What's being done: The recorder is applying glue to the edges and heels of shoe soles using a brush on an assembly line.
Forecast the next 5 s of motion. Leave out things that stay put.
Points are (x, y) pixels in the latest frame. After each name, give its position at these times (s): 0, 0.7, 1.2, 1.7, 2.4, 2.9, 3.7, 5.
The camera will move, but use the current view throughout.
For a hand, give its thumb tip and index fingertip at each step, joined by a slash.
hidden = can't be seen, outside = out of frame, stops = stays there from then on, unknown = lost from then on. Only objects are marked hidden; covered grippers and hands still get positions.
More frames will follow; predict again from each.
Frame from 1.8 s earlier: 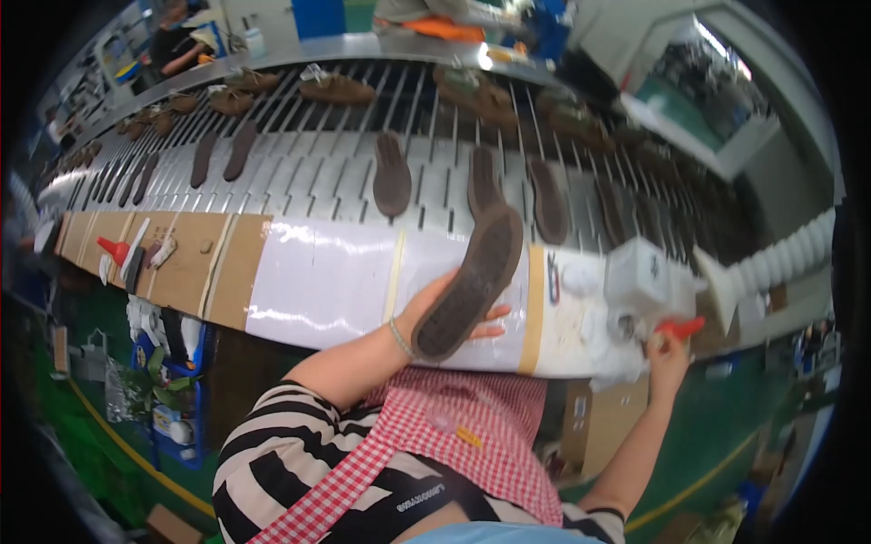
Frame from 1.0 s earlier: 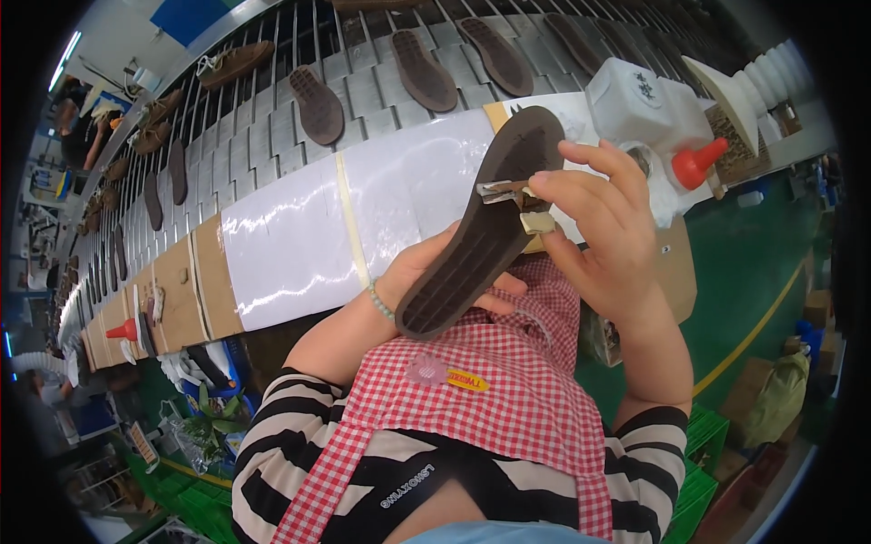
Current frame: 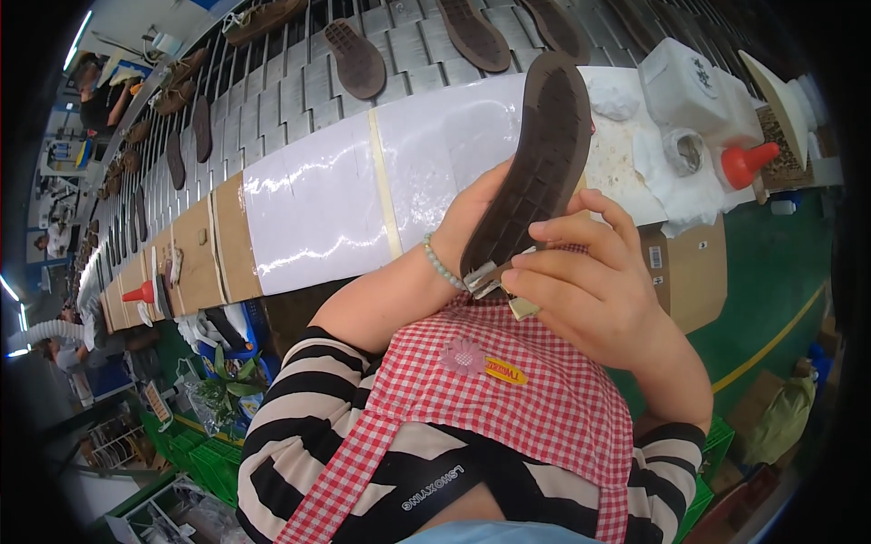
dark brown shoe sole: (536, 170) (518, 160) (522, 163) (525, 174) (520, 162) (426, 171) (503, 166) (527, 193)
small glue brush with taped handle: (501, 282) (544, 264) (536, 264) (578, 224) (674, 149) (692, 157) (575, 183) (505, 266)
left hand: (519, 156)/(564, 162) (496, 135)/(558, 128) (502, 146)/(563, 142) (496, 164)/(557, 163) (492, 157)/(548, 151) (374, 129)/(439, 124) (472, 135)/(528, 126) (520, 157)/(570, 163)
right hand: (541, 296)/(521, 278) (557, 296)/(583, 243) (550, 289)/(573, 248) (589, 249)/(614, 211) (681, 168)/(703, 130) (692, 165)/(703, 143) (602, 216)/(613, 159) (545, 293)/(517, 286)

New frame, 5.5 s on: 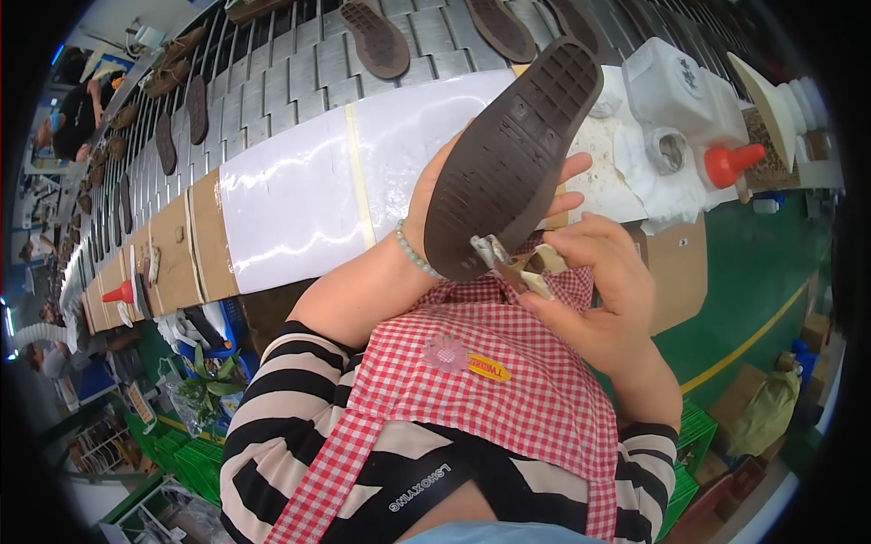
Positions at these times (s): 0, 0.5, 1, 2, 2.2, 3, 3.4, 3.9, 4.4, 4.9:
dark brown shoe sole: (509, 160) (515, 161) (528, 172) (527, 167) (527, 180) (499, 157) (443, 129) (313, 70) (321, 68) (321, 68)
dark brown shoe sole: (197, 109) (197, 109) (197, 109) (197, 109) (197, 109) (197, 109) (197, 109) (197, 109) (146, 100) hidden
small glue brush with taped handle: (516, 267) (551, 235) (568, 225) (516, 211) (534, 195) (506, 265) (585, 170) (544, 173) (537, 143) (590, 155)
left hand: (484, 121)/(552, 119) (487, 127)/(557, 130) (542, 182)/(563, 152) (481, 146)/(546, 149) (495, 156)/(555, 159) (460, 118)/(529, 109) (388, 102)/(459, 88) (291, 66)/(284, 62) (241, 115)/(227, 110) (166, 138)/(187, 88)
right hand: (533, 298)/(550, 242) (562, 265)/(589, 222) (587, 248)/(611, 208) (534, 234)/(540, 182) (551, 218)/(563, 168) (530, 288)/(517, 252) (598, 200)/(619, 147) (559, 198)/(569, 150) (553, 170)/(558, 125) (599, 181)/(616, 137)

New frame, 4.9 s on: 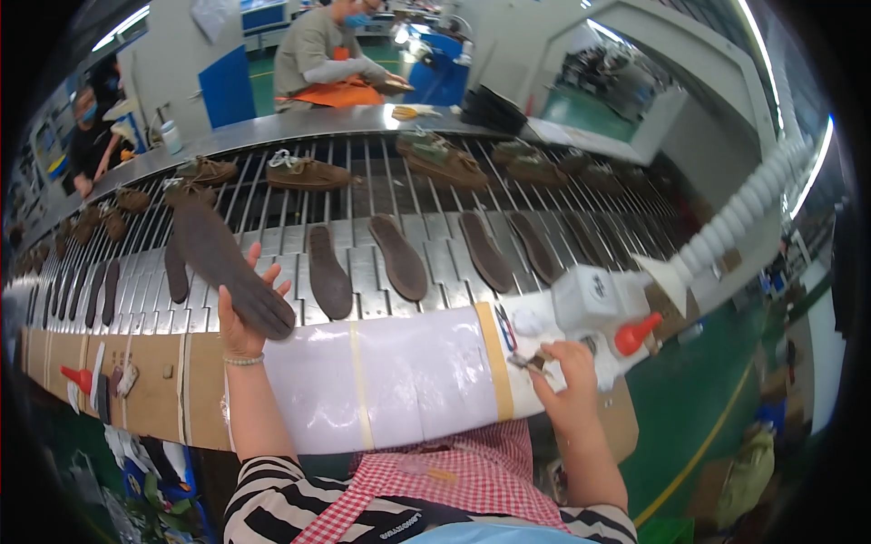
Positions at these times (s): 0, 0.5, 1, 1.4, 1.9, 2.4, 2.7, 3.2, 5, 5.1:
dark brown shoe sole: (229, 267) (467, 403) (455, 381) (455, 379) (456, 384) (475, 406) (468, 415) (459, 405) (453, 420) (453, 421)
small glue brush with taped handle: (531, 362) (617, 346) (585, 340) (587, 347) (612, 353) (508, 395) (486, 402) (441, 449) (471, 443) (471, 443)
left hand: (221, 285)/(242, 246) (414, 380)/(474, 394) (400, 361)/(447, 361) (408, 359)/(449, 353) (422, 363)/(457, 358) (439, 395)/(476, 398) (438, 403)/(476, 407) (440, 382)/(470, 383) (432, 385)/(477, 383) (431, 385)/(477, 384)
right hand: (536, 376)/(546, 349) (618, 355)/(630, 335) (588, 346)/(595, 330) (590, 352)/(597, 337) (614, 354)/(623, 343) (530, 409)/(531, 381) (507, 415)/(502, 393) (469, 460)/(455, 443) (480, 458)/(496, 433) (480, 458)/(495, 434)

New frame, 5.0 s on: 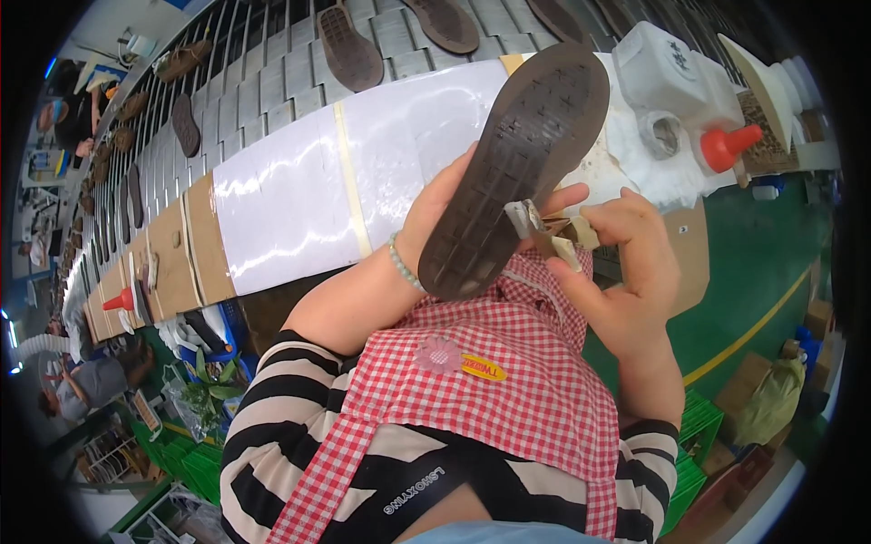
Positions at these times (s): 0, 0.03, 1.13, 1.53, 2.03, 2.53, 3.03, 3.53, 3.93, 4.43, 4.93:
dark brown shoe sole: (514, 170) (515, 171) (505, 167) (389, 141) (402, 185) (413, 155) (470, 146) (502, 145) (499, 156) (496, 191) (503, 203)
small glue brush with taped handle: (546, 231) (546, 231) (647, 144) (693, 156) (695, 146) (671, 140) (661, 150) (479, 211) (462, 237) (456, 276) (512, 258)
left hand: (482, 138)/(551, 138) (481, 139)/(551, 139) (471, 147)/(536, 152) (356, 107)/(392, 81) (352, 147)/(434, 155) (351, 131)/(431, 122) (439, 119)/(496, 108) (464, 131)/(526, 127) (468, 136)/(523, 133) (475, 155)/(536, 160) (472, 152)/(541, 164)
right hand: (559, 257)/(585, 217) (559, 258)/(584, 217) (651, 167)/(676, 140) (694, 173)/(715, 148) (699, 154)/(713, 135) (676, 147)/(685, 127) (665, 179)/(686, 140) (516, 235)/(505, 192) (508, 259)/(484, 224) (502, 298)/(475, 284) (557, 287)/(533, 253)

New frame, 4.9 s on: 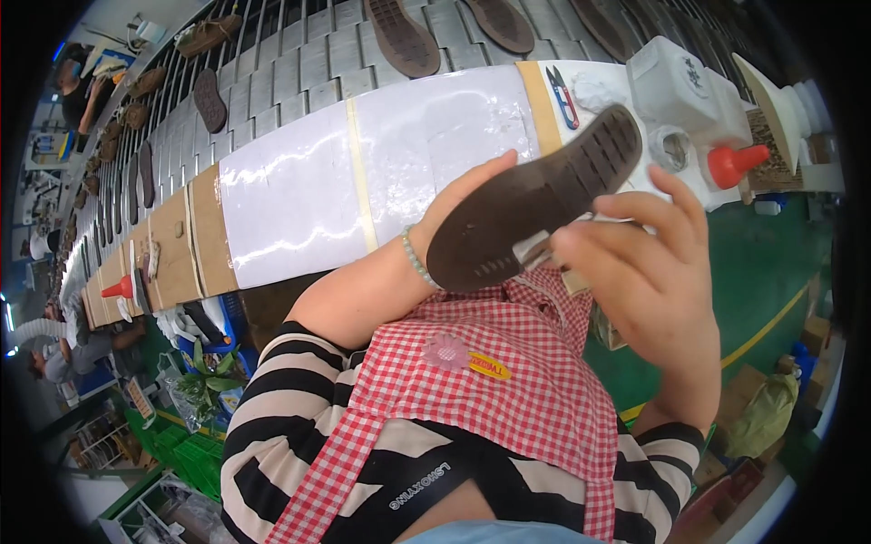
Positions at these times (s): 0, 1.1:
dark brown shoe sole: (532, 203) (533, 176)
small glue brush with taped handle: (547, 253) (620, 182)
right hand: (585, 282)/(568, 249) (620, 213)/(650, 176)

